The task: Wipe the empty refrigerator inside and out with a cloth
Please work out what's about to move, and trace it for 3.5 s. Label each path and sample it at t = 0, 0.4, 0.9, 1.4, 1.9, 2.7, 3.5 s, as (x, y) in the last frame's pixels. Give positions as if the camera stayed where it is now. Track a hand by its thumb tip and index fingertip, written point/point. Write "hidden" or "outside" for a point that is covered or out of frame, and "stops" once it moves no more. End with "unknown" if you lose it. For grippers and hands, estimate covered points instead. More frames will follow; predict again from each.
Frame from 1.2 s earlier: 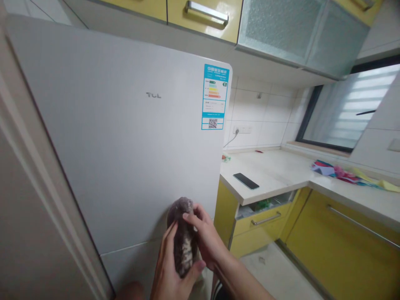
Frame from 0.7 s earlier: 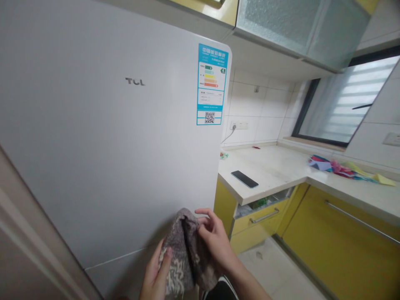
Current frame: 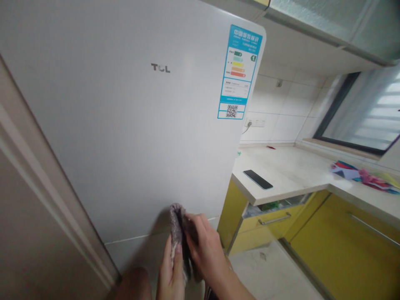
gray-brown and cream cleaning cloth: (179, 238) (172, 245) (177, 244) (176, 242) (173, 237) (180, 241) (179, 244)
left hand: (177, 241)/(175, 229) (166, 242)/(170, 235) (177, 251)/(170, 231) (172, 249)/(178, 235) (178, 250)/(182, 237) (171, 241)/(175, 231) (168, 239)/(162, 230)
right hand: (190, 233)/(183, 217) (179, 275)/(168, 242) (187, 258)/(183, 253) (183, 261)/(177, 259) (180, 258)/(175, 252) (178, 255)/(175, 251) (182, 281)/(173, 273)

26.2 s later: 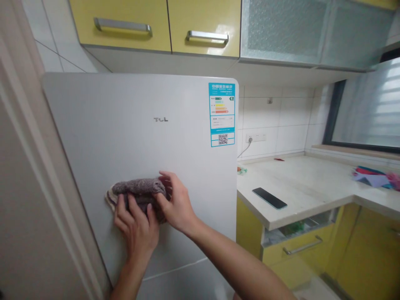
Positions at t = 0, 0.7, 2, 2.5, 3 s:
gray-brown and cream cleaning cloth: (139, 197) (145, 139) (162, 93) (226, 175) (137, 266)
left hand: (153, 206)/(132, 193) (166, 151)/(156, 122) (185, 104)/(174, 69) (236, 188)/(244, 169) (159, 264)/(135, 263)
right hand: (155, 193)/(155, 175) (235, 172)/(229, 183) (237, 172)/(228, 174) (251, 178)/(240, 177) unknown

